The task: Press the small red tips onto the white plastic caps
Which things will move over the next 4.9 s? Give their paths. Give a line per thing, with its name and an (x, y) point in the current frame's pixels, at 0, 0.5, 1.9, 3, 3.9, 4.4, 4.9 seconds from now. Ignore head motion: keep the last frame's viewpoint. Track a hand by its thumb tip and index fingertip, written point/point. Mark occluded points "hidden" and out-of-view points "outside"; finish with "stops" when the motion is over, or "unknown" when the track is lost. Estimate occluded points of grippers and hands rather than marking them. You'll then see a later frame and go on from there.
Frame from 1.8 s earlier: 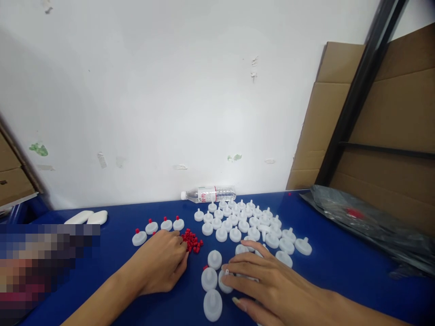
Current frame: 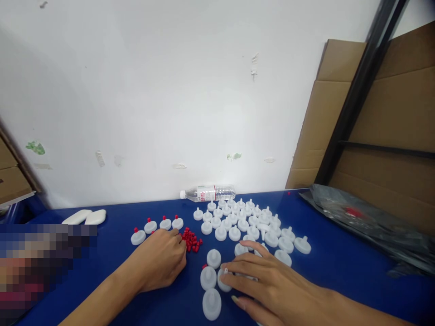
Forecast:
left hand: (182, 253)/(175, 261) (181, 253)/(175, 260) (205, 266)/(216, 258) (217, 279)/(231, 275) (215, 277)/(230, 274) (219, 277)/(232, 272) (218, 276)/(231, 270)

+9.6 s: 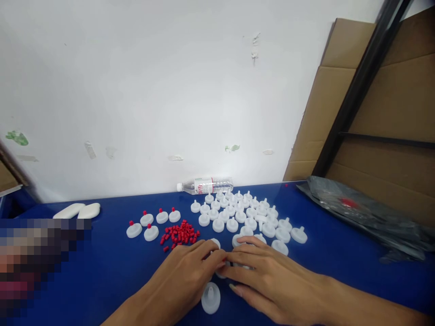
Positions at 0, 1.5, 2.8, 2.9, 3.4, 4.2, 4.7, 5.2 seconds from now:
white plastic cap: (222, 273) (225, 265) (235, 263) (233, 262) (233, 267) (236, 268) (234, 266) (235, 284)
small red tip: hidden (221, 261) hidden hidden hidden hidden (227, 266) (232, 306)
left hand: (211, 263)/(225, 264) (217, 259)/(224, 257) (211, 261)/(225, 254) (211, 261)/(226, 254) (213, 265)/(228, 257) (223, 271)/(230, 268) (223, 270)/(228, 267) (230, 313)/(236, 253)
right hand: (237, 292)/(213, 276) (238, 291)/(214, 276) (243, 282)/(231, 274) (243, 279)/(230, 274) (245, 280)/(228, 279) (244, 279)/(227, 280) (247, 273)/(230, 278) (242, 309)/(242, 315)

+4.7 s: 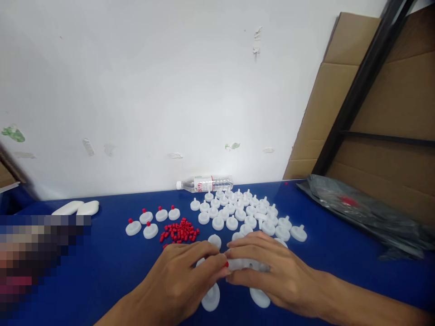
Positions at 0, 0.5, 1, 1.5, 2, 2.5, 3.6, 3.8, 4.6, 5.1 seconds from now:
white plastic cap: (234, 264) (235, 282) (236, 274) (216, 245) (215, 247) (161, 215) hidden hidden hidden (149, 219)
small red tip: (226, 264) (232, 304) (235, 300) (220, 262) (216, 262) hidden hidden hidden hidden hidden
left hand: (222, 268)/(228, 265) (230, 311)/(236, 251) (236, 301)/(241, 246) (220, 259)/(222, 232) (215, 257)/(219, 237) (168, 205)/(170, 195) (149, 206)/(143, 214) (152, 206)/(147, 213) (175, 217)/(178, 219) (192, 235)/(197, 237)
right hand: (247, 271)/(230, 276) (241, 307)/(241, 313) (243, 303)/(238, 308) (244, 287)/(223, 284) (246, 283)/(223, 284) (248, 285)/(225, 285) (247, 283)/(223, 281) (246, 285)/(223, 281) (241, 282)/(219, 272) (238, 285)/(215, 267)

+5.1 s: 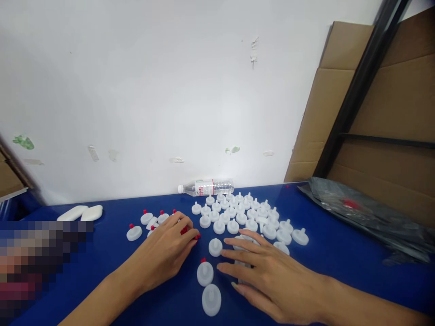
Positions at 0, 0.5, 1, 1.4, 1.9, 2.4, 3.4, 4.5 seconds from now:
white plastic cap: (215, 247) (215, 247) (215, 247) (215, 247) (211, 251) (218, 246) (241, 271) (240, 266)
left hand: (193, 239)/(199, 241) (195, 243)/(198, 247) (198, 242)/(201, 245) (192, 245)/(220, 239) (205, 243)/(214, 247) (211, 244)/(216, 247) (222, 272)/(230, 269) (220, 264)/(229, 253)
right hand: (239, 289)/(217, 271) (239, 286)/(217, 269) (237, 281)/(217, 262) (237, 280)/(221, 268) (237, 280)/(220, 268) (235, 280)/(221, 266) (244, 284)/(235, 255) (246, 273)/(233, 250)

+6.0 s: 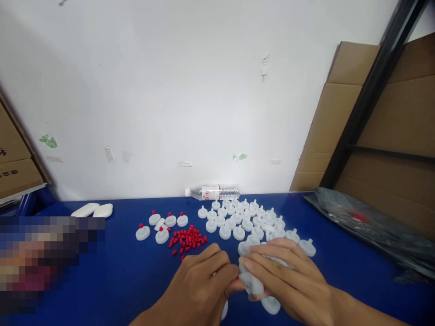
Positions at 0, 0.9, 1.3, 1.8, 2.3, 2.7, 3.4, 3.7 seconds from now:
white plastic cap: (252, 283) (176, 220) hidden hidden hidden hidden hidden hidden
left hand: (239, 275)/(235, 290) (176, 207)/(172, 219) (172, 208)/(166, 220) (171, 207)/(167, 218) (172, 209)/(166, 223) (168, 206)/(164, 222) (157, 210)/(157, 223) (157, 210)/(157, 222)
right hand: (258, 282)/(246, 264) (252, 291)/(238, 274) (253, 288)/(240, 280) (254, 289)/(242, 284) stops

